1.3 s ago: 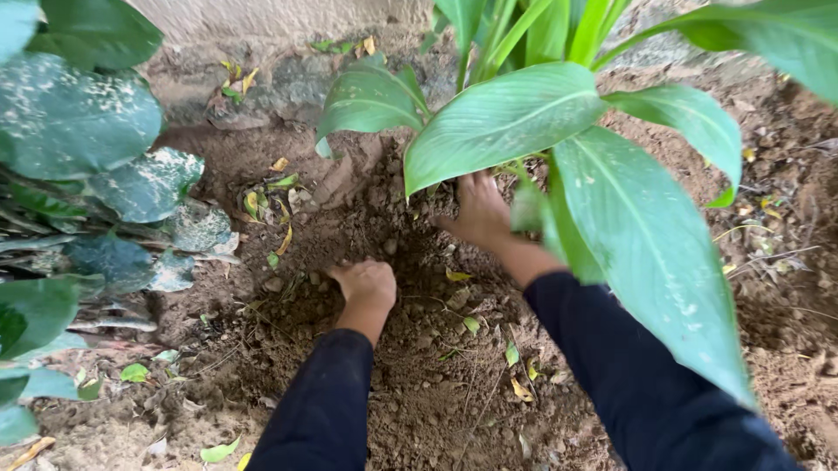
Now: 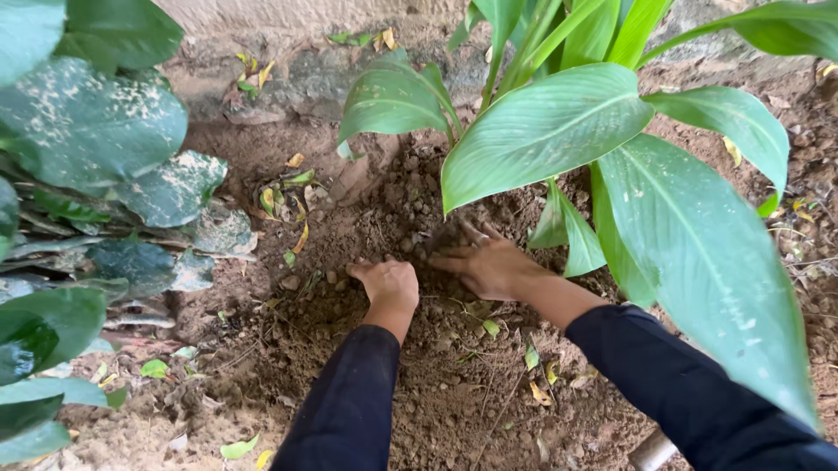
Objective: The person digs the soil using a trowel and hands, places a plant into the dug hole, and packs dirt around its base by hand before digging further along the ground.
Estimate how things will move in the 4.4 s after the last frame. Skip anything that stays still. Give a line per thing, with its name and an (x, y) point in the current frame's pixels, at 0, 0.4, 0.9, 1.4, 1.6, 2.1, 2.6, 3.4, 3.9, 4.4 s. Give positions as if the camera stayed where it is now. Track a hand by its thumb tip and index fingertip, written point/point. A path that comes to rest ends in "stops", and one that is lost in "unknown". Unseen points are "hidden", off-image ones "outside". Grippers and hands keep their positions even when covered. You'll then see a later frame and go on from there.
metal hand trowel: (659, 445) (659, 445) (659, 445) (659, 445) (659, 445) (659, 445) (659, 445) (659, 445) (659, 445) outside
left hand: (404, 287)/(395, 275) (399, 285)/(389, 273) (394, 281)/(386, 275) (403, 281)/(400, 280) (380, 259)/(371, 250) (588, 321)/(562, 300) (414, 378)/(394, 296) (421, 286)/(420, 278) (432, 302)/(431, 290) (472, 333)/(488, 298)
right hand: (461, 281)/(430, 253) (490, 247)/(504, 212) (427, 282)/(423, 262) (456, 289)/(460, 270) (430, 346)/(429, 303) (584, 306)/(595, 276) (440, 339)/(443, 294) (428, 293)/(456, 248) (446, 311)/(462, 268) (608, 449)/(624, 420)

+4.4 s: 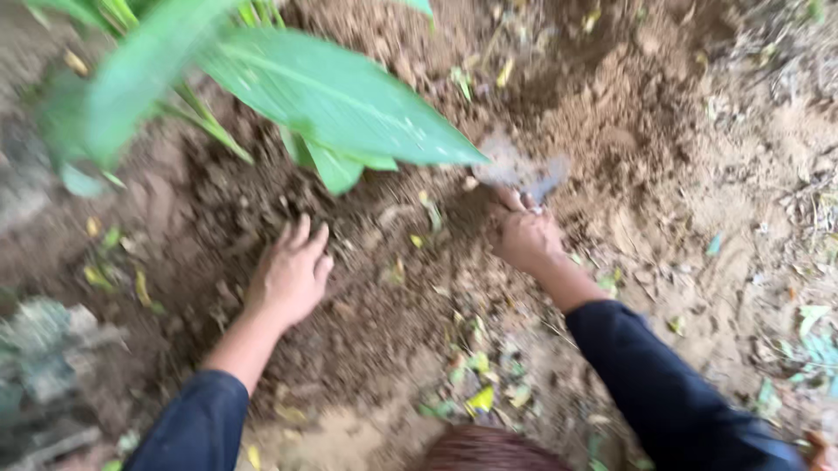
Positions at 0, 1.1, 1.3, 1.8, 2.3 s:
metal hand trowel: (517, 179) outside outside outside outside
left hand: (329, 257)/(322, 224) outside outside outside outside
right hand: (485, 233)/(483, 205) (464, 460)/outside outside outside outside

